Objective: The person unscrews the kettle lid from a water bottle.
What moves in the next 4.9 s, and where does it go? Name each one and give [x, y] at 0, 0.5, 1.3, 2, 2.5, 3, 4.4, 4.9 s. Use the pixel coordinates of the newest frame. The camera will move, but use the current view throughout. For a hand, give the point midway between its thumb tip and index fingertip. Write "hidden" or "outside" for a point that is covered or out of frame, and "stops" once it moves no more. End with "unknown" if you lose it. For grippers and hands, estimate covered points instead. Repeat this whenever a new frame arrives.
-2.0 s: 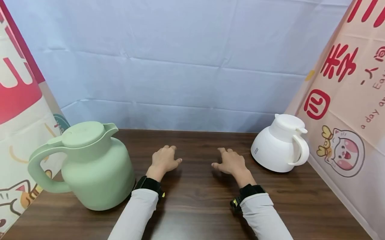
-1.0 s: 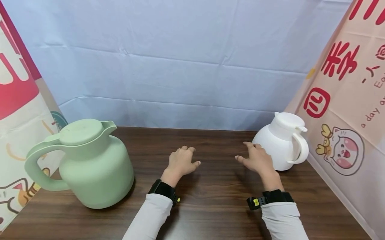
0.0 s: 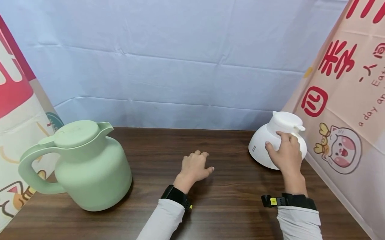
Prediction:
white kettle: [274, 143] [274, 143] [275, 144] [271, 145] [261, 147] [251, 148] [230, 153] [223, 155]
white kettle lid: [288, 119] [288, 119] [288, 120] [285, 120] [273, 122] [261, 124] [237, 127] [230, 128]
left hand: [215, 161] [220, 163] [224, 166] [221, 166] [217, 164] [210, 164] [195, 162] [188, 162]
right hand: [278, 137] [296, 138] [303, 144] [300, 147] [293, 149] [281, 148] [263, 149] [256, 150]

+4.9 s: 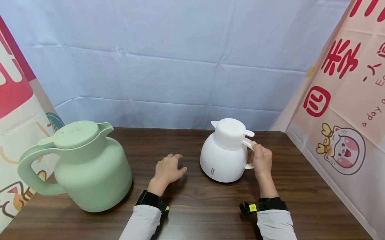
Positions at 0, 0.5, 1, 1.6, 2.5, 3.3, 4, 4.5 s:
white kettle: [224, 155] [216, 157] [207, 159] [202, 162] stops
white kettle lid: [231, 128] [222, 130] [212, 131] [206, 133] [206, 134] [206, 134] [209, 134] [211, 136]
left hand: [188, 162] [181, 163] [177, 163] [175, 163] [182, 150] [201, 140] [215, 137] [223, 135]
right hand: [258, 151] [250, 152] [242, 154] [235, 155] stops

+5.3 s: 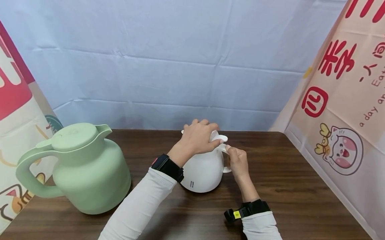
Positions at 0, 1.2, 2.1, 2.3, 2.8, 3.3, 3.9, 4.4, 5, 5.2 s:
white kettle lid: [212, 136] [213, 136] [214, 137] [214, 137] [216, 135] [217, 135] [209, 139] [206, 139] stops
left hand: [224, 136] [225, 136] [223, 135] [224, 134] [223, 134] [221, 135] [221, 131] [218, 129] [214, 127] [213, 126]

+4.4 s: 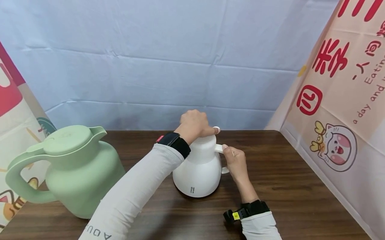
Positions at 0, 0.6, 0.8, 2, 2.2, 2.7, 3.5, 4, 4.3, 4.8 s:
left hand: [215, 129] [211, 127] [209, 126] [202, 127] [201, 127] [202, 120] [197, 123] [193, 126] [189, 130] [189, 135]

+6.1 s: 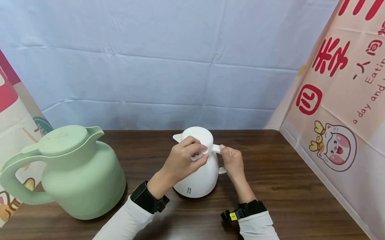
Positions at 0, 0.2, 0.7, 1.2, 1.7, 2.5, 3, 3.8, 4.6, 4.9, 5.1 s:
white kettle lid: [198, 136] [198, 135] [198, 135] [198, 135] [200, 136] [200, 138] [201, 138] [201, 137] [200, 134] [193, 134] [188, 133]
left hand: [211, 153] [214, 152] [216, 150] [211, 155] [208, 153] [212, 144] [211, 143] [212, 141] [212, 136] [205, 136] [200, 137]

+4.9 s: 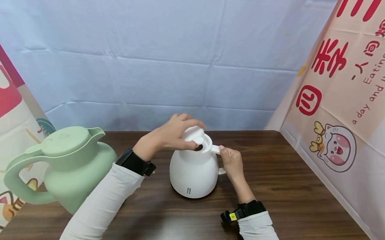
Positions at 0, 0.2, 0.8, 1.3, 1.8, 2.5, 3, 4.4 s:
white kettle lid: [193, 135] [188, 134] [170, 139] [157, 146] [155, 158] [157, 169] [156, 166] [153, 162]
left hand: [205, 137] [199, 137] [182, 142] [171, 148] [171, 157] [163, 167] [159, 164] [151, 171]

